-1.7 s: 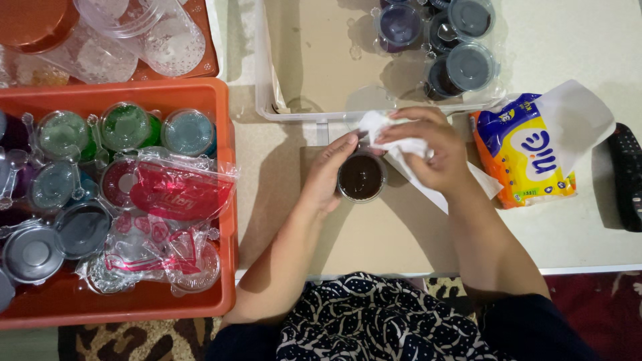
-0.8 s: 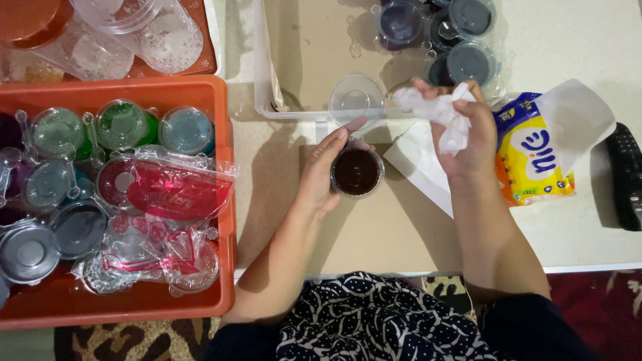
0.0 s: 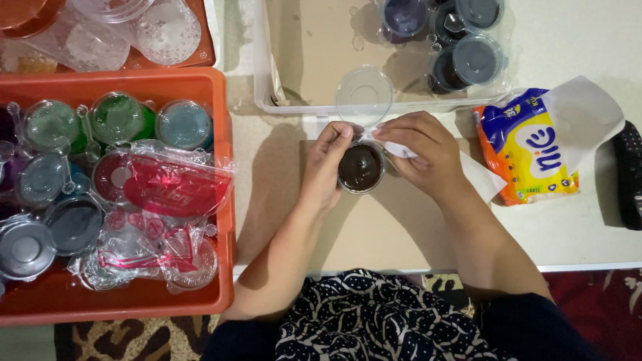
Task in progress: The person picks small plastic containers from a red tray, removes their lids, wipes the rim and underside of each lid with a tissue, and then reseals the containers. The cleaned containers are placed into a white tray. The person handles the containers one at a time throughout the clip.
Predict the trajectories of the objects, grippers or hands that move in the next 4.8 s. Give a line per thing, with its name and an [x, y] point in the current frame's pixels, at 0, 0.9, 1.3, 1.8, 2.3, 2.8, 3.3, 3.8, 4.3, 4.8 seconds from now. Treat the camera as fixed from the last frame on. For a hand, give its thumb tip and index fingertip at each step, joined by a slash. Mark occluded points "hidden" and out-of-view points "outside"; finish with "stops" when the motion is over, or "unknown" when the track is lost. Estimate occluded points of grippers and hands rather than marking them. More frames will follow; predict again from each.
small plastic cup of dark contents with hinged clear lid: [360, 166] [365, 171] [363, 171] [363, 170] [364, 172] [369, 179] [372, 183] [363, 171] stops
crumpled white tissue: [398, 148] [430, 128] [435, 126] [433, 126] [433, 125] [442, 117] [455, 106] [413, 129] stops
left hand: [346, 131]/[354, 135] [354, 136]/[368, 128] [354, 135]/[369, 129] [355, 135]/[370, 130] [357, 137]/[371, 131] [370, 144]/[382, 142] [376, 149]/[391, 148] [351, 133]/[367, 132] stops
right hand: [383, 146]/[379, 134] [407, 124]/[408, 117] [411, 113]/[417, 114] [405, 121]/[416, 118] [415, 111]/[415, 115] [440, 110]/[443, 95] [436, 102]/[444, 93] [391, 131]/[394, 126] [399, 127]/[398, 126] [397, 125]/[396, 128]

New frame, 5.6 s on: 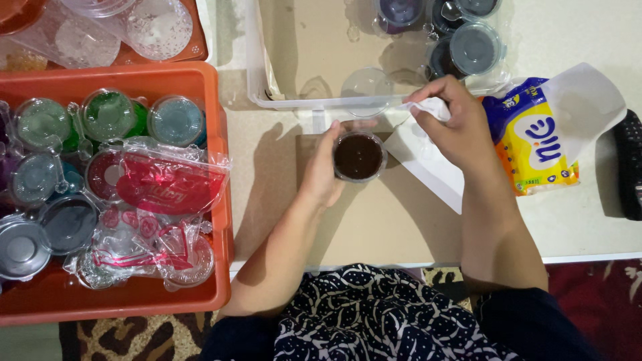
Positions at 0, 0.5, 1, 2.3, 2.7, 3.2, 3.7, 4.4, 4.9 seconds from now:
small plastic cup of dark contents with hinged clear lid: [358, 156] [368, 185] [369, 190] [365, 170] [353, 156] [354, 159] [357, 165] stops
crumpled white tissue: [431, 108] [399, 139] [402, 143] [440, 92] [412, 106] [394, 120] [408, 105] [413, 119] [387, 131]
left hand: [334, 124]/[364, 128] [351, 130]/[385, 158] [357, 133]/[392, 168] [347, 130]/[379, 136] [325, 119]/[362, 117] [319, 123]/[351, 122] [319, 122]/[359, 107] [324, 121]/[364, 110] [327, 123]/[363, 122]
right hand: [417, 114]/[421, 101] [393, 147]/[381, 131] [411, 157]/[387, 132] [438, 91]/[444, 81] [413, 111]/[415, 96] [397, 128]/[389, 122] [403, 110]/[407, 100] [402, 119]/[410, 115] [378, 133]/[376, 125]

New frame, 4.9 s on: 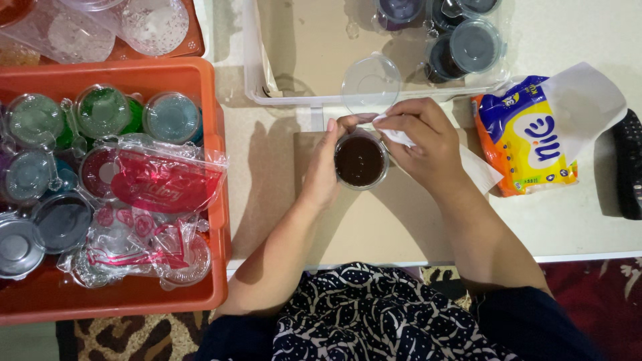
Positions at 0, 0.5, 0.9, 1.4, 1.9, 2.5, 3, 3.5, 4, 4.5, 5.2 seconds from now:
small plastic cup of dark contents with hinged clear lid: [360, 160] [364, 161] [359, 153] [358, 151] [358, 149] [357, 150] [356, 149] [354, 151] [356, 154] [357, 155] [355, 144]
crumpled white tissue: [394, 130] [444, 106] [492, 106] [476, 153] [472, 146] [455, 151] [500, 180] stops
left hand: [329, 120]/[366, 120] [336, 121]/[362, 124] [333, 122]/[359, 120] [331, 121]/[356, 119] [330, 120]/[356, 120] [323, 115]/[351, 122] [319, 116]/[348, 122] [312, 116]/[353, 124] [311, 119]/[354, 127] [311, 115]/[361, 128] [309, 116]/[352, 123]
right hand: [381, 131]/[379, 123] [424, 104]/[421, 86] [456, 106]/[457, 93] [456, 170]/[455, 163] [455, 142]/[452, 136] [453, 136]/[439, 132] [453, 112]/[464, 101] [406, 121]/[404, 113] [390, 134]/[389, 124] [385, 131]/[377, 118] [382, 123]/[379, 121]

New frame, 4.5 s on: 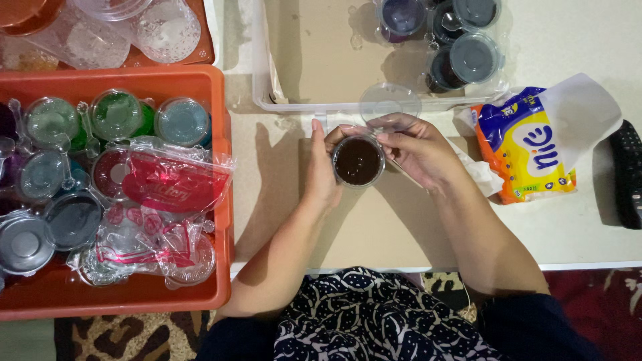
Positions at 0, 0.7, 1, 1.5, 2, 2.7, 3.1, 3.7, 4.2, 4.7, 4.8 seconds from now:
small plastic cup of dark contents with hinged clear lid: [358, 160] [356, 150] [363, 148] [360, 146] [365, 148] [377, 164] [362, 126] [355, 136] [341, 127] stops
left hand: [314, 122]/[362, 134] [312, 122]/[354, 130] [335, 139]/[353, 129] [360, 143]/[356, 125] [367, 161]/[362, 124] [375, 176]/[370, 127] [353, 132]/[342, 112] [347, 135]/[331, 125] [326, 127]/[328, 101] stops
right hand: [385, 138]/[378, 125] [382, 129]/[379, 127] [388, 127]/[382, 127] [388, 127]/[386, 118] [393, 122]/[395, 121] [387, 144]/[394, 146] [387, 121]/[393, 130] [380, 146]/[392, 149] [377, 137]/[373, 147] [368, 142]/[361, 151] [375, 145]/[372, 127]

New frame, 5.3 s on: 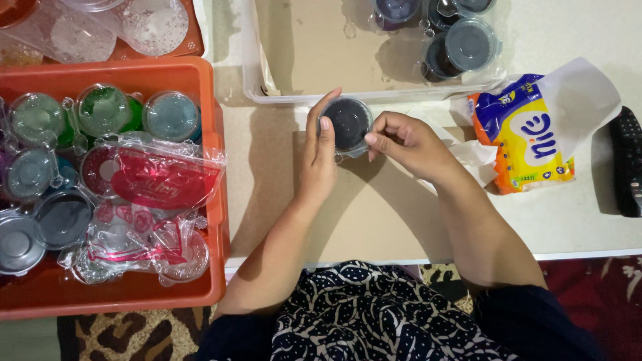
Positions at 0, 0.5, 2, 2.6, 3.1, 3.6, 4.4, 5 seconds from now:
small plastic cup of dark contents with hinged clear lid: [347, 125] [349, 131] [354, 141] [357, 143] [364, 146] [361, 147] [352, 137] [363, 130]
left hand: [323, 119]/[337, 95] [324, 121]/[344, 101] [332, 126]/[356, 115] [333, 125]/[357, 117] [341, 128]/[365, 122] [341, 129]/[363, 121] [331, 125]/[350, 108] [313, 123]/[353, 102]
right hand: [369, 140]/[374, 145] [368, 137]/[377, 148] [376, 125]/[385, 147] [377, 125]/[374, 146] [377, 122]/[381, 143] [371, 124]/[382, 145] [369, 126]/[381, 140] [385, 115]/[387, 134]

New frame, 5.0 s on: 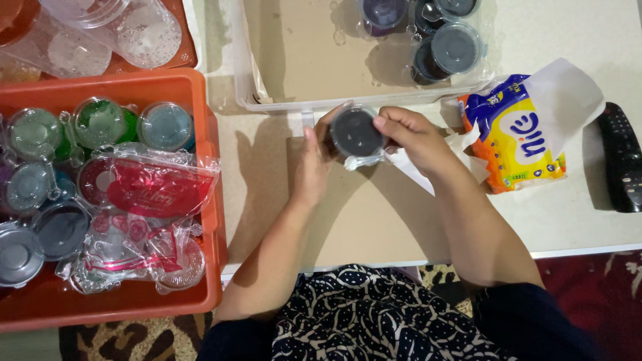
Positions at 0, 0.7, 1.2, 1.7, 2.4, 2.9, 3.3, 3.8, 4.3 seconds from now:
small plastic cup of dark contents with hinged clear lid: [357, 133] [351, 124] [349, 130] [352, 129] [361, 128] [339, 130] [330, 135] [332, 138] [345, 143]
left hand: [308, 128]/[346, 107] [364, 148]/[329, 105] [365, 153]/[327, 115] [360, 151]/[331, 117] [306, 141]/[326, 121] [314, 129]/[341, 113] [328, 149]/[318, 112] [320, 148]/[313, 113] [313, 151]/[331, 119]
right hand: [378, 118]/[381, 137] [391, 119]/[390, 115] [375, 132]/[382, 128] [371, 137]/[378, 122] [379, 138]/[386, 138] [361, 149]/[356, 141] [357, 157]/[352, 153] [369, 152]/[379, 150] [372, 135]/[377, 121]

